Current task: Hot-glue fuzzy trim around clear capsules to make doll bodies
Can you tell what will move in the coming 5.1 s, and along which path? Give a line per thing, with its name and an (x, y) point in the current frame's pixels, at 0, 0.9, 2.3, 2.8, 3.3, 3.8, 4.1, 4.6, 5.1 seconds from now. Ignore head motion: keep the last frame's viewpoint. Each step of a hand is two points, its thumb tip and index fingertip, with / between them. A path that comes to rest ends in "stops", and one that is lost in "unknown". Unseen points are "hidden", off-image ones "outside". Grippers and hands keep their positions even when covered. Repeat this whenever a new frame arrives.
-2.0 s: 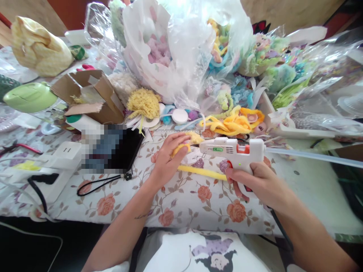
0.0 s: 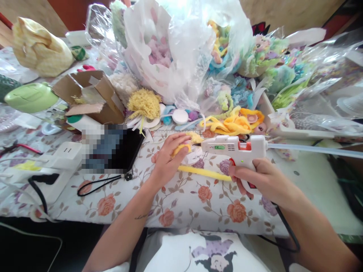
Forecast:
white hot glue gun: (240, 152) (238, 153) (241, 152) (360, 175) (340, 168) outside stops
long yellow fuzzy strip: (213, 175) (212, 175) (214, 175) (218, 173) (219, 173) (220, 176) (211, 175) (204, 172) (202, 172)
left hand: (187, 147)/(192, 138) (187, 147)/(192, 138) (187, 146)/(191, 138) (188, 143)/(189, 135) (188, 142)/(190, 134) (186, 144)/(190, 137) (184, 144)/(190, 136) (182, 146)/(179, 146) (182, 144)/(181, 146)
right hand: (229, 168)/(240, 185) (227, 170)/(241, 186) (230, 169)/(232, 177) (323, 176)/(315, 181) (320, 171)/(320, 172) (234, 155)/(226, 139) (195, 140)/(189, 129) (197, 143)/(190, 131) (197, 144)/(190, 131)

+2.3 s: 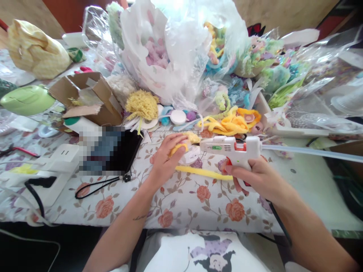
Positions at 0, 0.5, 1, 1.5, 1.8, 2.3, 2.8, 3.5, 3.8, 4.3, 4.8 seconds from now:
white hot glue gun: (237, 151) (353, 171) (335, 164) (353, 169) stops
long yellow fuzzy strip: (211, 175) (216, 173) (216, 172) (217, 175) (209, 175) (201, 173) (200, 172) (197, 171) stops
left hand: (184, 146)/(188, 139) (185, 144)/(186, 135) (186, 143)/(187, 135) (183, 145)/(187, 138) (181, 145)/(187, 136) (180, 147)/(177, 147) (180, 145)/(178, 146) (181, 146)/(178, 147) (181, 147)/(179, 147) (184, 148)/(183, 145) (182, 147)/(182, 146)
right hand: (227, 168)/(229, 177) (317, 173)/(310, 178) (315, 169)/(316, 170) (230, 154)/(223, 139) (192, 140)/(186, 130) (195, 143)/(188, 132) (195, 145)/(187, 132) (193, 147)/(184, 135) stops

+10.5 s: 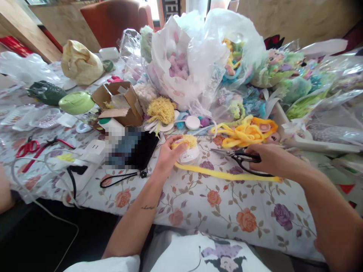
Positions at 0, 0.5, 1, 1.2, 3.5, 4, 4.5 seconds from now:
long yellow fuzzy strip: (225, 176) (207, 171) (209, 171) (208, 170) (236, 175) stops
black-handled scissors: (237, 157) (220, 174) (219, 169) (218, 170) hidden hidden (215, 170)
right hand: (248, 162)/(250, 159) (232, 183)/(230, 191) (227, 171)/(226, 189) (227, 171)/(226, 190) unknown

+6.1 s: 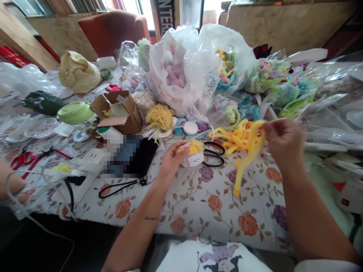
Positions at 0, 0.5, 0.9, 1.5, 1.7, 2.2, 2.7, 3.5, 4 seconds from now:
clear capsule with yellow fuzzy trim: (192, 153) (193, 152) (196, 155) (197, 160) (196, 160) (193, 160) (195, 160) (198, 162) (202, 163)
long yellow fuzzy strip: (252, 147) (246, 163) stops
left hand: (189, 148)/(188, 143) (187, 148)/(186, 143) (193, 154)/(191, 147) (191, 157)/(194, 148) (190, 156)/(195, 150) (192, 156)/(193, 152) (190, 156)/(195, 150) (195, 155)/(197, 150) (200, 156)/(199, 152)
right hand: (256, 128)/(256, 133) (196, 156)/(197, 140) (199, 167)/(199, 144) (202, 155)/(197, 148) (200, 152)/(197, 146) (200, 154)/(196, 147) (198, 158)/(196, 146) (201, 155)/(197, 148) (208, 153)/(201, 147)

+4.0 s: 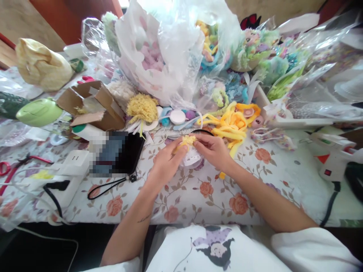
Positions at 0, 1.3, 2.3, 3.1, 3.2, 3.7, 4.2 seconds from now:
clear capsule with yellow fuzzy trim: (190, 152) (190, 158) (210, 158) (213, 159) stops
left hand: (186, 146)/(187, 141) (183, 159)/(183, 147) (202, 158)/(203, 159) (206, 160)/(209, 156) (207, 160)/(210, 153) (208, 160)/(211, 147) (210, 160)/(210, 148)
right hand: (195, 142)/(188, 136) (187, 174)/(191, 143) (208, 170)/(210, 144) (212, 173)/(211, 146) (211, 173)/(211, 146) (213, 174)/(212, 145) (212, 176)/(211, 145)

